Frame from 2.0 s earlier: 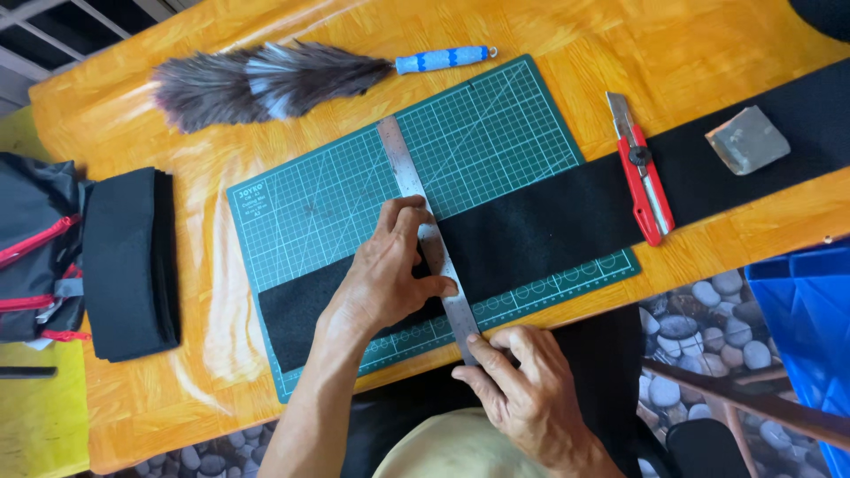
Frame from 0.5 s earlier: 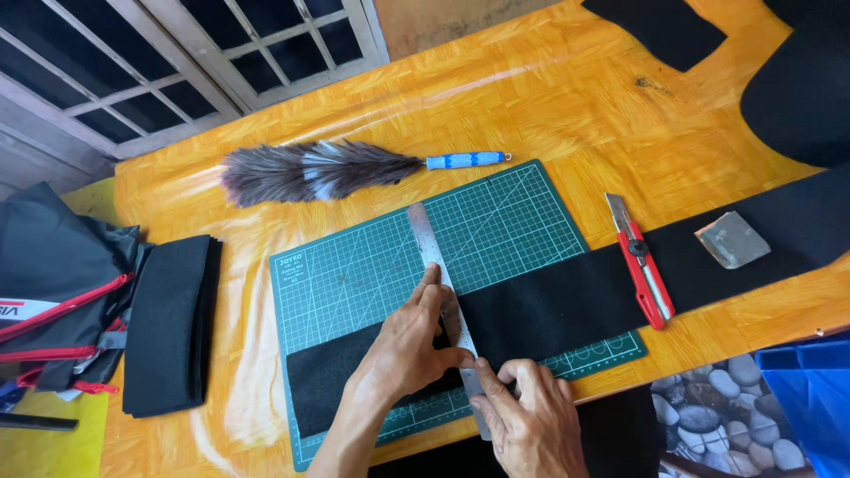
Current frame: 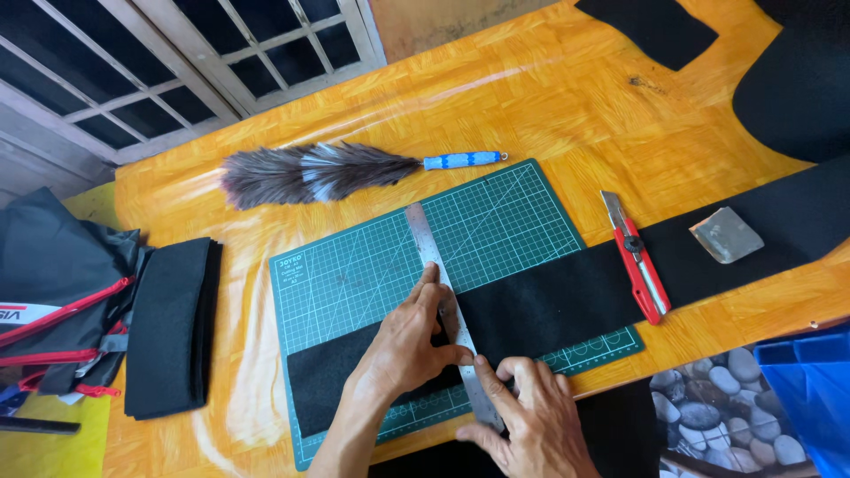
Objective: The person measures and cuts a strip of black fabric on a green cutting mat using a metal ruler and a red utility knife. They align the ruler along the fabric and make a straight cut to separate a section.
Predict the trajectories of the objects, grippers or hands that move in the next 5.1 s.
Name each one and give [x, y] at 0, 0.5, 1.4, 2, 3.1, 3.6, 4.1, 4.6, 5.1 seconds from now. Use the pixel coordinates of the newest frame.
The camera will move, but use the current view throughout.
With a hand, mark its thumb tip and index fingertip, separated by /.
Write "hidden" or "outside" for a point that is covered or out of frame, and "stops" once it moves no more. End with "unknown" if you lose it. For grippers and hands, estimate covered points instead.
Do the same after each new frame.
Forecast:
right hand: [461, 437]/[476, 359] [471, 449]/[472, 367] [468, 448]/[472, 366] [468, 448]/[471, 367] [468, 451]/[471, 366] [466, 450]/[469, 366] [487, 436]/[498, 410] [484, 431]/[497, 410] [472, 426]/[483, 394]

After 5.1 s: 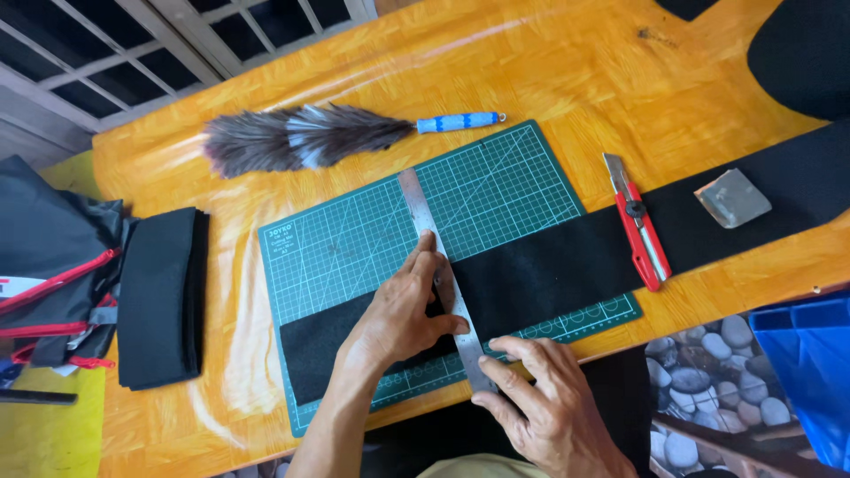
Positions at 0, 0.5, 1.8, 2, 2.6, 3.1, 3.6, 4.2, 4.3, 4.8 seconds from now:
left hand: [464, 333]/[445, 275] [466, 333]/[447, 277] [472, 363]/[441, 279] [472, 365]/[442, 280] [471, 360]/[444, 298] [474, 356]/[452, 308] [474, 356]/[453, 303] [472, 358]/[449, 313] stops
right hand: [470, 394]/[481, 362] [469, 382]/[472, 342] [466, 384]/[472, 343] [466, 385]/[470, 343] [466, 384]/[471, 344] [467, 385]/[472, 344] [467, 385]/[471, 344] [474, 391]/[476, 343] [501, 371]/[499, 323] [616, 216]/[645, 176]

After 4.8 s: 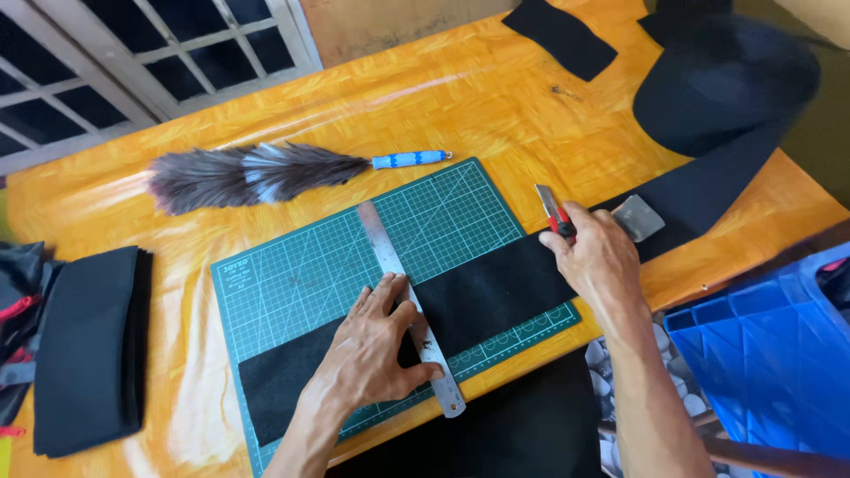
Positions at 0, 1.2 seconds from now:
red utility knife: [564, 231] [694, 247]
right hand: [549, 237]/[569, 202] [670, 246]/[667, 212]

